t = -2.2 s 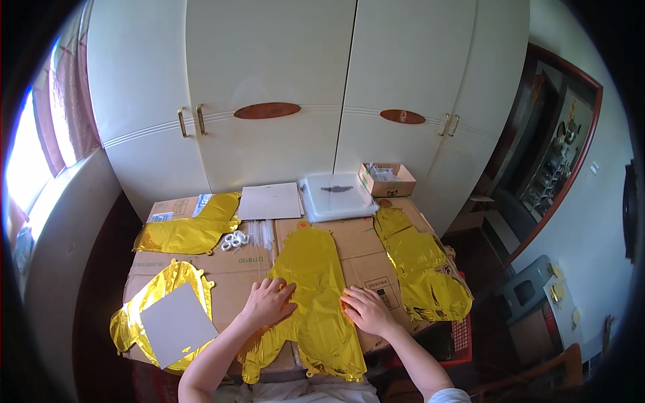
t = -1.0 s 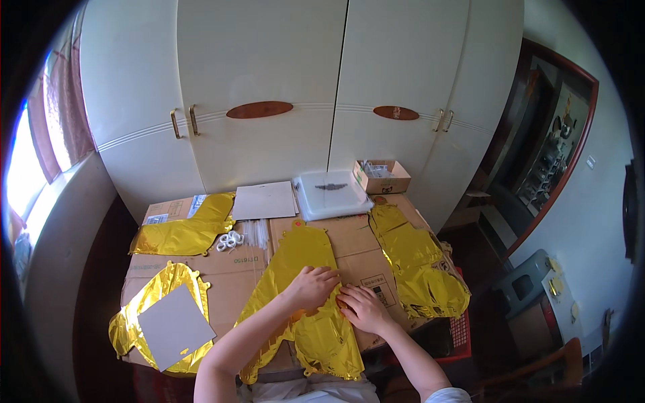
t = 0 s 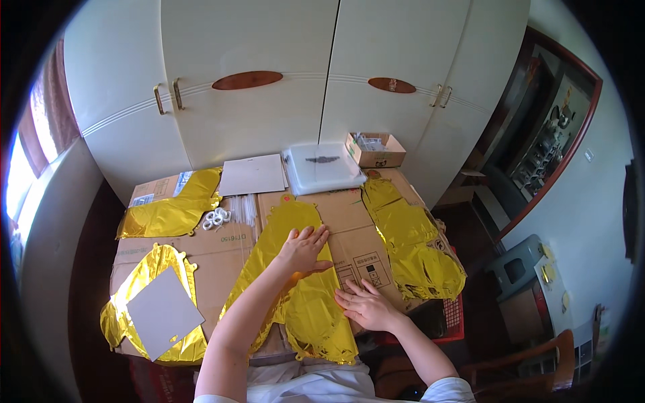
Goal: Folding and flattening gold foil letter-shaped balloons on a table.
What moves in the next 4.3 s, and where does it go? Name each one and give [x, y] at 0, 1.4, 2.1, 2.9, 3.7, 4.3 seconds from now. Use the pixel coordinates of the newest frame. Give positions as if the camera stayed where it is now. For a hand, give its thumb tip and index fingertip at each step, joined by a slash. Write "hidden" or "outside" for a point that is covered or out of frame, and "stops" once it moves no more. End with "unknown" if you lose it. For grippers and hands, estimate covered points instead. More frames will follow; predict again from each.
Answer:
left hand: [331, 266]/[325, 230] [331, 265]/[326, 229] [241, 330]/[221, 325] [238, 331]/[217, 320] [277, 331]/[260, 308] [331, 323]/[319, 294]
right hand: [345, 314]/[336, 297] [306, 291]/[302, 284] [305, 293]/[303, 287] [305, 292]/[303, 286] [306, 292]/[304, 286] [316, 277]/[313, 265]

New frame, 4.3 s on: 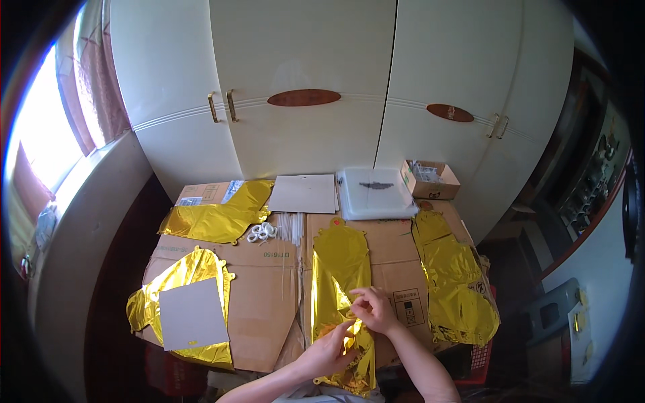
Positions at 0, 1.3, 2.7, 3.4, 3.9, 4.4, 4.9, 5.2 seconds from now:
gold foil letter A balloon: [341, 300] [340, 302] [342, 302] [342, 302] [343, 303] [348, 303] [358, 306] [358, 307]
left hand: [356, 354]/[352, 324] [321, 296]/[315, 265] [319, 304]/[317, 277] [319, 305]/[318, 277] [320, 305]/[318, 277] [326, 305]/[322, 278] [335, 306]/[335, 280] [342, 330]/[351, 300]
right hand: [352, 307]/[352, 294] [338, 329]/[337, 312] [340, 324]/[339, 316] [340, 326]/[339, 318] [341, 326]/[339, 318] [346, 324]/[346, 317] [357, 326]/[356, 320] [358, 327]/[355, 320]

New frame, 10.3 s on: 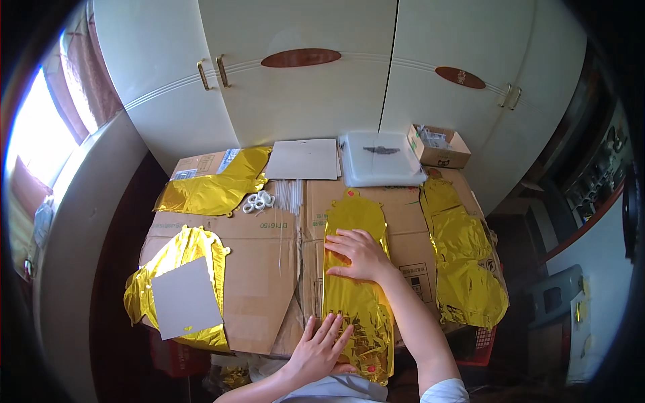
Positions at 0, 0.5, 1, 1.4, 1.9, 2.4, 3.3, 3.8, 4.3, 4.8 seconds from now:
left hand: [355, 366]/[352, 327] [342, 362]/[334, 329] [327, 351]/[326, 322] stops
right hand: [328, 272]/[327, 243] [328, 273]/[328, 244] [328, 273]/[328, 244] [329, 267]/[326, 247] [340, 316]/[326, 310] [339, 299]/[328, 291] [337, 274]/[329, 259] [339, 267]/[328, 247] [337, 265]/[328, 245] [338, 257]/[330, 230]

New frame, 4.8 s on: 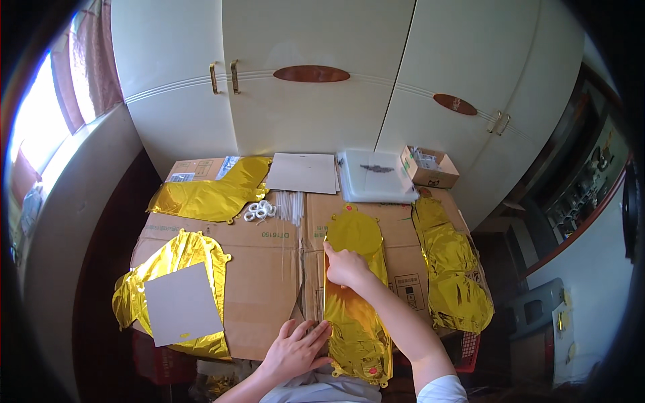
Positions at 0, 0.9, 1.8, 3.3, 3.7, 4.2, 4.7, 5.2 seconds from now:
right hand: [337, 268]/[328, 242] [338, 289]/[324, 278] [329, 270]/[326, 252] [317, 253]/[321, 231] [330, 300]/[325, 296] [325, 291]/[322, 281] [325, 264]/[321, 254] [323, 250]/[320, 241]

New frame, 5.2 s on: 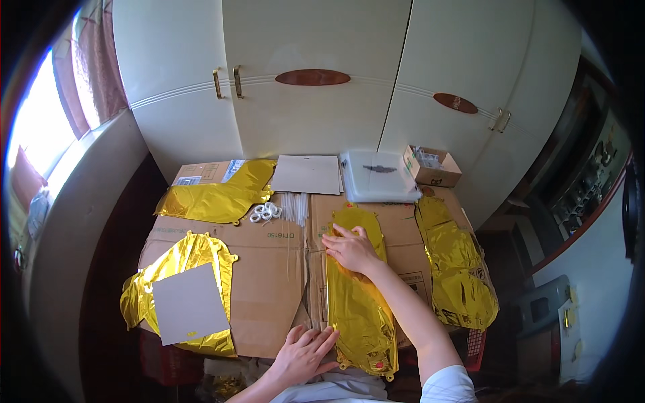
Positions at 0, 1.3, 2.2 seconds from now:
right hand: [328, 250]/[325, 241] [365, 238]/[363, 226] [360, 226]/[358, 214]

